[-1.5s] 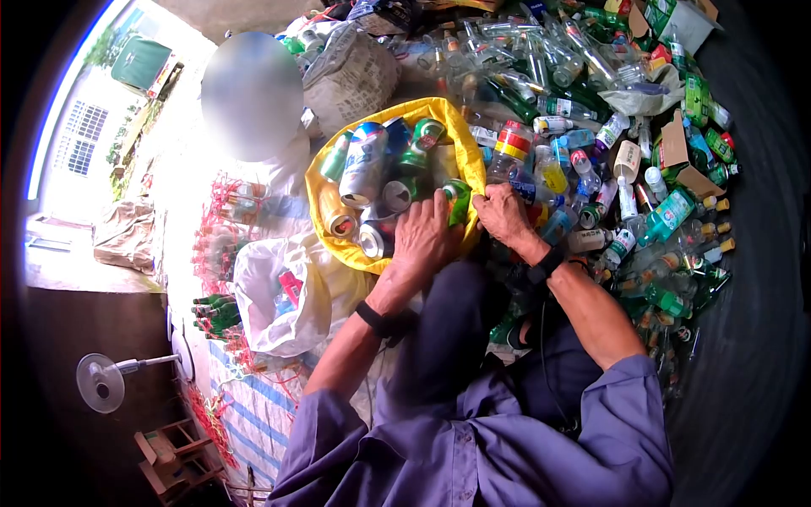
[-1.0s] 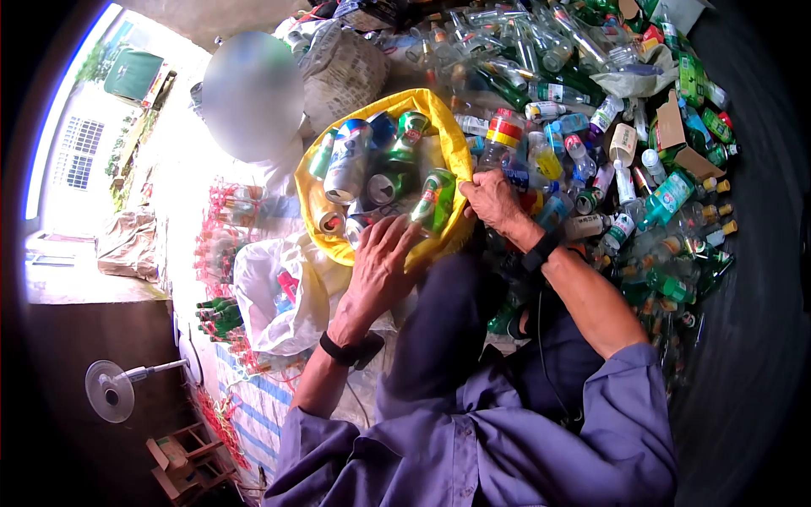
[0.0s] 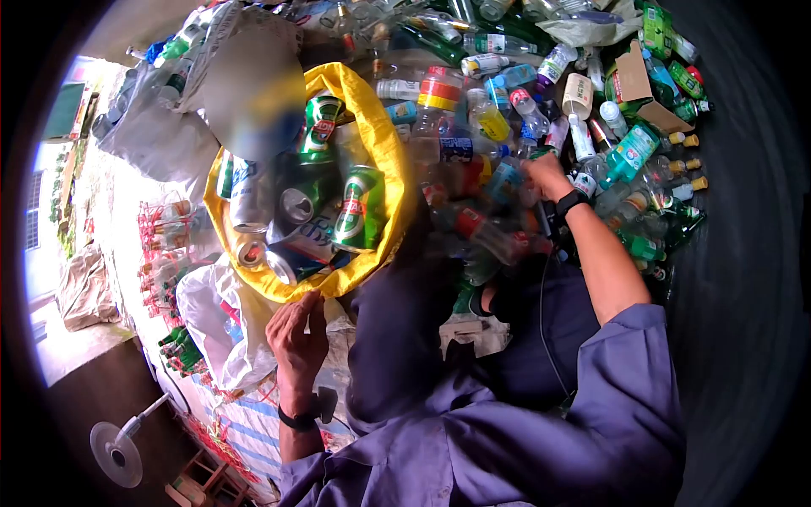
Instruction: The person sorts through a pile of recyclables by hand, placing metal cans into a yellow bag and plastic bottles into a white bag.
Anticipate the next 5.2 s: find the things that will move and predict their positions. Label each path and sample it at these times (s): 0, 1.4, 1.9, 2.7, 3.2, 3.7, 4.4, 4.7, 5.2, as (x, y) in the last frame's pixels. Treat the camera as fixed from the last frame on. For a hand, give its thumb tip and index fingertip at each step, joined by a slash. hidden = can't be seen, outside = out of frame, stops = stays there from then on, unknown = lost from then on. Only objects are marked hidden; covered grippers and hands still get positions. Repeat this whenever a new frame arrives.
dented green can: hidden hidden (502, 116) (292, 178) (307, 174) stops
left hand: (316, 297)/(315, 291) (334, 314)/(336, 306) (318, 331)/(314, 317) (297, 290)/(277, 258) (297, 285)/(280, 260) (319, 306)/(311, 283) (331, 302)/(328, 287) (327, 306)/(324, 292) (328, 317)/(325, 307)
right hand: (522, 159)/(528, 170) (538, 144)/(551, 153) (536, 99)/(520, 106) (292, 195)/(315, 165) (336, 187)/(345, 165) (348, 225)/(361, 217) (365, 247)/(381, 237) (364, 247)/(380, 233) (369, 245)/(381, 228)

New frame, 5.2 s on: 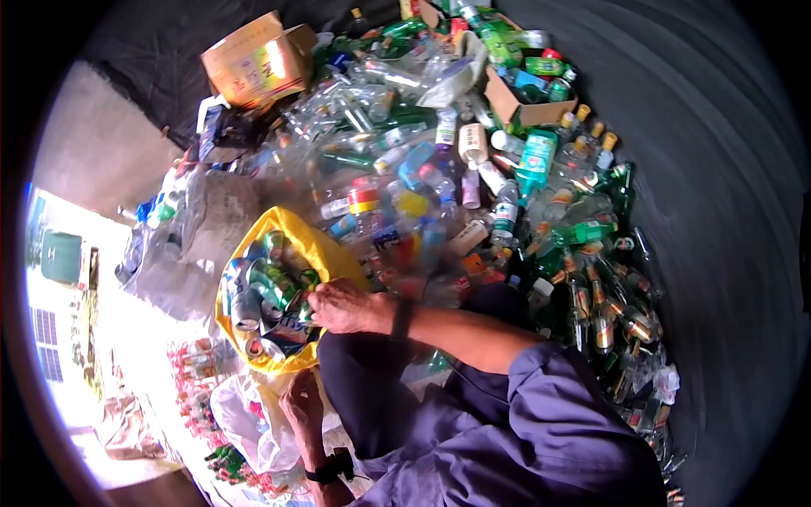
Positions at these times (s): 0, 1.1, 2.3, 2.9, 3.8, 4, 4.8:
yellow bag of cans: (284, 286) (281, 301) (304, 287) (297, 288) (243, 286) (231, 288) (240, 287)
green beer can with red logo: (308, 294) (222, 270) stops
left hand: (308, 374)/(305, 368) (309, 401)/(307, 393) (227, 338)/(232, 340) (222, 340)/(227, 339) (176, 334)/(180, 328) (166, 335)/(168, 326) (217, 346)/(211, 339)
right hand: (316, 315)/(321, 303) (324, 286)/(333, 279) (327, 254)/(344, 256) (315, 254)/(333, 253) (229, 230)/(235, 228) (202, 226)/(208, 222) (226, 241)/(222, 240)

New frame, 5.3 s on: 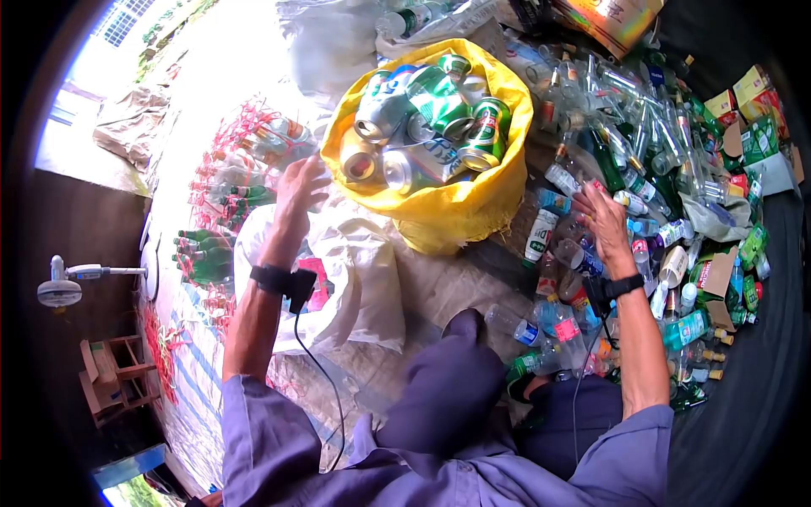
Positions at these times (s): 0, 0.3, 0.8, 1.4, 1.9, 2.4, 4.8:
clear plastic bottle with red label: (569, 338) (569, 338) (569, 338) (569, 338) (569, 338) hidden (597, 297)
white bag of plastic bottles: (327, 279) (327, 279) (327, 279) (310, 286) (310, 293) (300, 290) (300, 290)
left hand: (310, 156)/(315, 158) (360, 267)/(367, 257) (376, 360)/(376, 351) (343, 348)/(328, 323) (346, 344)/(334, 322) (540, 440)/(561, 414) (580, 366)/(582, 344)
right hand: (591, 183)/(580, 184) (619, 220)/(609, 217) (657, 255)/(644, 243) (703, 327)/(695, 307) (682, 380)/(678, 361) (556, 391)/(556, 375) (565, 336)/(576, 320)

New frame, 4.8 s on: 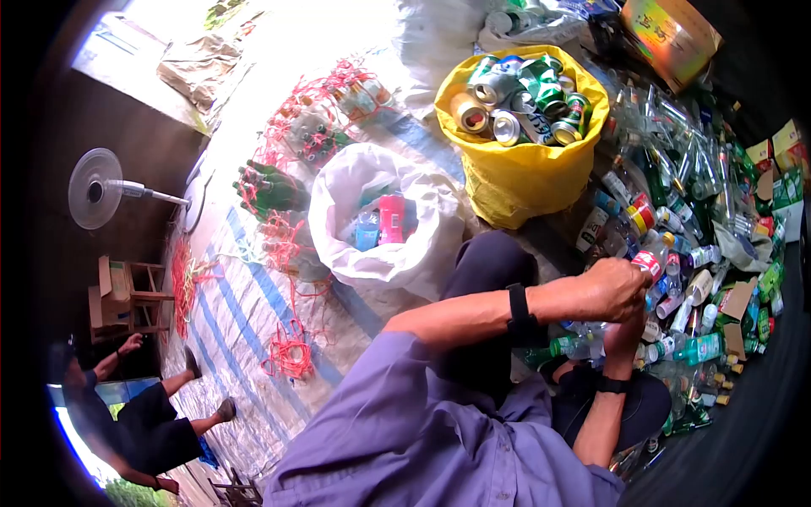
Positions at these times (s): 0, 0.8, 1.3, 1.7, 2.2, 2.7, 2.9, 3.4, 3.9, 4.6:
clear plastic bottle with red label: (641, 271) (522, 208) (365, 201) stops
white bag of plastic bottles: (385, 219) (385, 219) (385, 219) (384, 217) (384, 218) (381, 218) (383, 220) (389, 218) (407, 216) (458, 218)
left hand: (636, 302)/(637, 285) (481, 297)/(501, 248) (346, 233)/(344, 207) (348, 223)/(350, 204) (384, 204)/(376, 198) (402, 236)/(393, 226) (416, 259)/(407, 237) (433, 250)/(436, 244) (438, 244)/(434, 227) (624, 269)/(631, 257)
right hand: (615, 296)/(624, 284) (609, 294)/(591, 281) (590, 304)/(582, 300) (573, 311)/(567, 309) (570, 316)/(564, 316) (568, 317)/(562, 319) (566, 318)/(560, 319) (564, 323)/(558, 323) (560, 325)/(555, 326) (595, 335)/(585, 339)

